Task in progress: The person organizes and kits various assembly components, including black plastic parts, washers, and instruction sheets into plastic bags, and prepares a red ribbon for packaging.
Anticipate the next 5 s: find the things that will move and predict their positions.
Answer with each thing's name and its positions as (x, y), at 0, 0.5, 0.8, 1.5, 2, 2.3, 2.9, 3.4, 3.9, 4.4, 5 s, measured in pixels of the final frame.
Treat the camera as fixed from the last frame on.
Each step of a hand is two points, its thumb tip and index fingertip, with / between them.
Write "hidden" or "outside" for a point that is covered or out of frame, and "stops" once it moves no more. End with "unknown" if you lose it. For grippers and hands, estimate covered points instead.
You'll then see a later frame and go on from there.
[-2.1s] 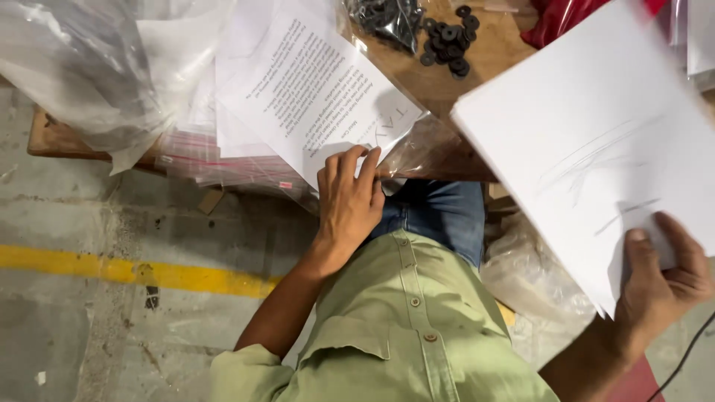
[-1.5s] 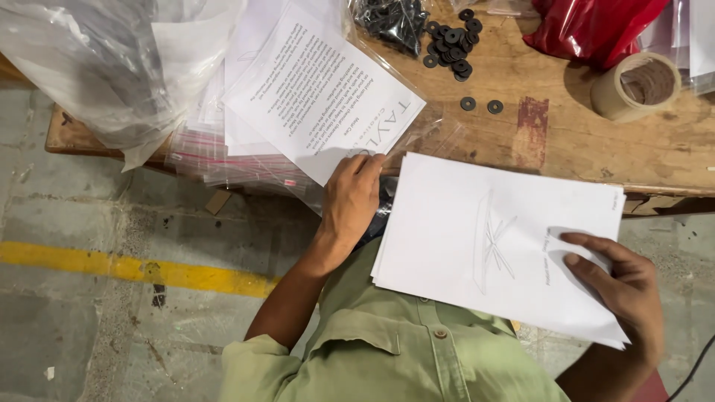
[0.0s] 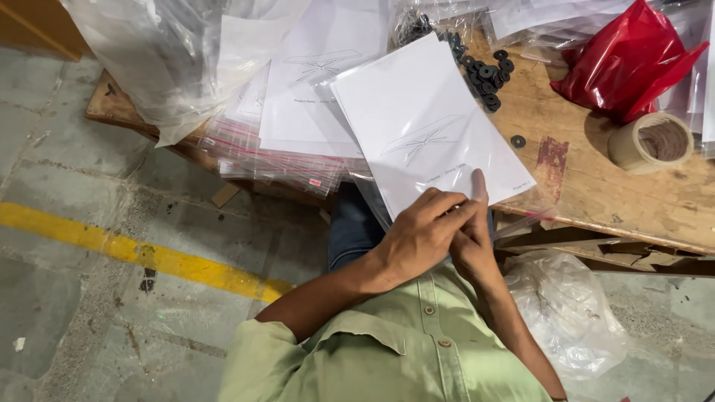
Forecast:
stack of white instruction sheets with diagram: (427, 134) (420, 125) (407, 122) (421, 123) (350, 128) (334, 120) (326, 79) stops
clear zip bag: (436, 151) (427, 139) (412, 136) (430, 143) (362, 141) (347, 128) (343, 85) stops
red ribbon: hidden hidden hidden hidden hidden hidden hidden (305, 195) (371, 224) (366, 224) (355, 228)
left hand: (453, 226)/(474, 203) (445, 230)/(476, 217) (433, 232)/(468, 214) (398, 199)/(367, 183) (371, 190)/(369, 177) (368, 162)/(382, 155) (380, 177)/(392, 178) (315, 191)/(306, 191) (400, 250)/(399, 238) (405, 253)/(405, 236) (390, 248)/(387, 237)
right hand: (451, 231)/(474, 175) (444, 201)/(443, 170) (431, 210)/(429, 172) (466, 196)/(474, 174) (463, 203)/(462, 183) (467, 205)/(465, 187) (471, 215)/(470, 200) (456, 231)/(452, 217) (610, 129)/(619, 112) (457, 117)/(519, 73) (595, 48)/(644, 8)

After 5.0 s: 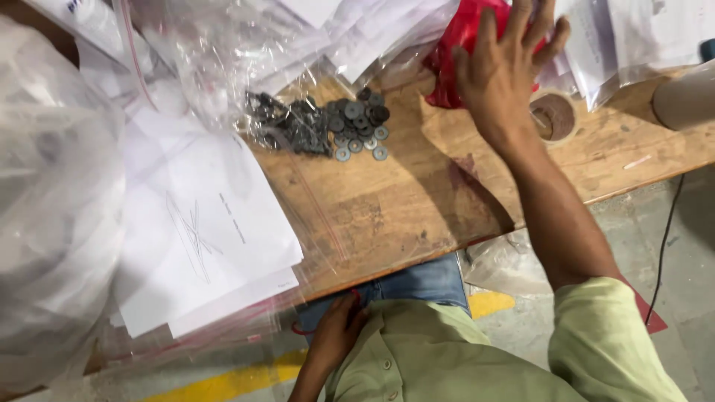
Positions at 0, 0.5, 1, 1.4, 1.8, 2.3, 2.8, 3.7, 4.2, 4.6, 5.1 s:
small red plastic pouch: hidden (506, 64) (428, 191) (432, 198) (425, 218) (418, 231) (410, 239) (408, 232) (416, 225) (408, 216) (416, 223)
red ribbon: (324, 310) (303, 312) hidden hidden hidden hidden hidden hidden hidden hidden hidden
left hand: (365, 313)/(357, 299) (355, 321)/(348, 288) (406, 281)/(412, 256) (412, 204)/(434, 186) (391, 221)/(392, 215) (379, 244)/(386, 236) (378, 245)/(377, 237) (382, 245)/(386, 231) (393, 240)/(380, 233) (410, 249)/(394, 183) (399, 227)/(396, 213)
right hand: (460, 53)/(486, 4) (500, 73)/(497, 77) (460, 202)/(447, 188) (468, 242)/(457, 225) (467, 247)/(463, 232) (454, 263)/(449, 240) (425, 274)/(419, 239) (445, 254)/(433, 237) (449, 233)/(450, 219) (434, 237)/(436, 187) (433, 223)/(436, 206)

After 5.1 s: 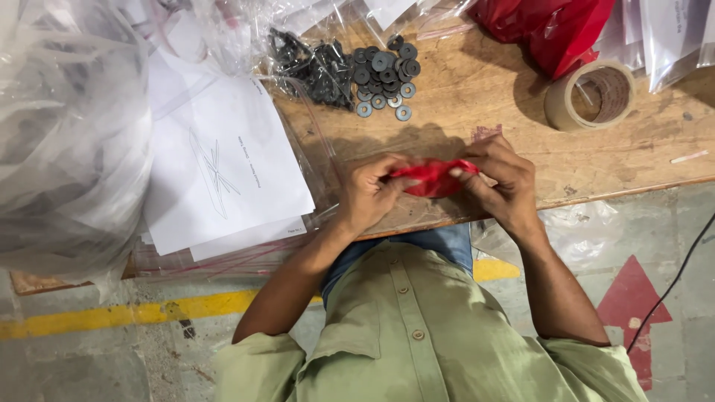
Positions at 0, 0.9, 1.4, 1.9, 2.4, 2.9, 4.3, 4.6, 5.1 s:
left hand: (414, 179)/(413, 164) (415, 159)/(406, 149) (392, 154)/(402, 149) (402, 170)/(408, 159) (405, 162)/(391, 149) (412, 167)/(420, 158) (420, 165)/(426, 147) (411, 162)/(423, 150) (403, 160)/(419, 152)
right hand: (451, 179)/(457, 161) (453, 167)/(456, 157) (464, 158)/(461, 163) (473, 168)/(465, 157) (449, 163)/(456, 154) (458, 174)/(452, 152) (453, 168)/(440, 150) (443, 159)/(437, 146) (441, 166)/(435, 155)

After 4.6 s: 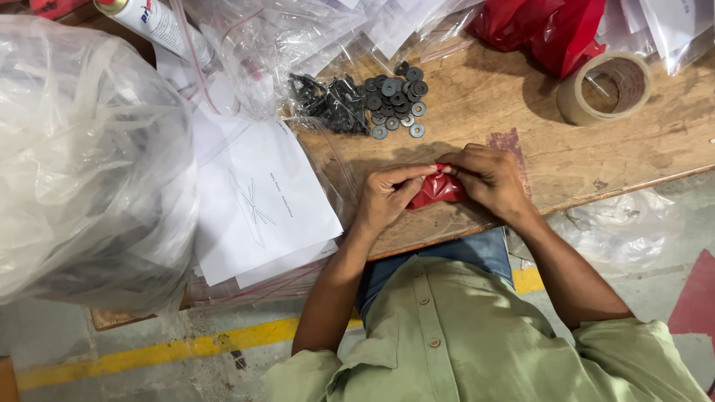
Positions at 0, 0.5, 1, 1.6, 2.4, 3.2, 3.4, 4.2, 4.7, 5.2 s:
small red plastic pouch: (437, 188) (441, 186) (429, 179) (426, 187) (431, 184) (429, 176) (430, 177) (436, 186) (432, 226) (408, 287)
left hand: (422, 177)/(431, 165) (415, 177)/(428, 168) (426, 179)/(429, 156) (414, 171)/(417, 161) (433, 195)/(428, 173) (420, 171)/(423, 164) (419, 165)/(422, 161) (430, 176)/(431, 170) (432, 233)/(428, 213) (412, 307)/(393, 288)
right hand: (452, 171)/(444, 160) (448, 178)/(442, 168) (442, 170)/(438, 157) (434, 215)/(425, 169) (441, 168)/(434, 169) (437, 190)/(432, 163) (440, 179)/(433, 167) (441, 192)/(438, 175) (445, 229)/(440, 212) (423, 291)/(416, 277)

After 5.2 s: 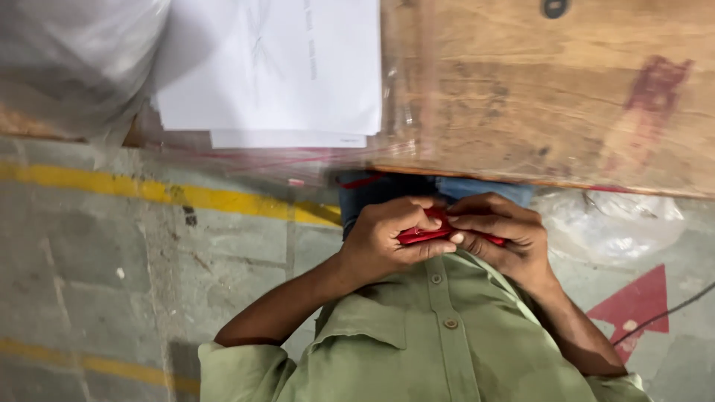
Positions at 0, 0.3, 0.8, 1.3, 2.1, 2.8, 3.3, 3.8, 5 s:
small red plastic pouch: (445, 229) (410, 233) (360, 232) (456, 256) (519, 231) (555, 195) (559, 244) (516, 227) (500, 149)
red ribbon: (360, 182) (360, 182) (344, 177) (478, 224) (661, 286) (620, 286) (522, 228) (484, 223) (415, 200)
left hand: (448, 254)/(430, 225) (399, 244)/(393, 231) (349, 232)/(352, 229) (439, 253)/(452, 194) (508, 231)/(517, 193) (526, 184)/(541, 171) (515, 222)/(531, 211) (505, 218)/(504, 202) (495, 157)/(506, 157)
right hand: (456, 238)/(455, 220) (416, 228)/(409, 213) (369, 177)/(360, 164) (525, 205)/(515, 183) outside (670, 353)/(669, 324) (509, 200)/(504, 202) (519, 240)/(527, 214) (558, 152)/(560, 154)

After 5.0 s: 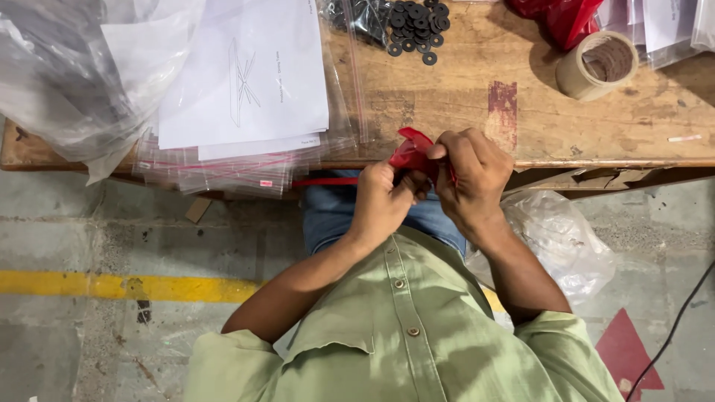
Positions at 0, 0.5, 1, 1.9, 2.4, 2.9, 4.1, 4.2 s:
small red plastic pouch: (416, 156) (430, 213) (408, 230) (418, 129) (408, 128) (402, 124) (436, 133) (432, 146)
red ribbon: (355, 181) (356, 188) (288, 213) (327, 162) (321, 176) (313, 188) (336, 175) (334, 173)
left hand: (419, 171)/(426, 169) (423, 194)/(434, 193) (407, 195)/(411, 192) (413, 112)/(406, 114) (394, 140)/(395, 132) (387, 133)/(388, 134) (421, 144)/(429, 142) (421, 140)/(425, 134)
right hand: (448, 147)/(444, 142) (438, 189)/(418, 183) (423, 225)/(412, 212) (418, 140)/(412, 120) (419, 102)/(422, 105) (416, 100)/(419, 104) (484, 98)/(465, 105) (484, 103)/(467, 113)

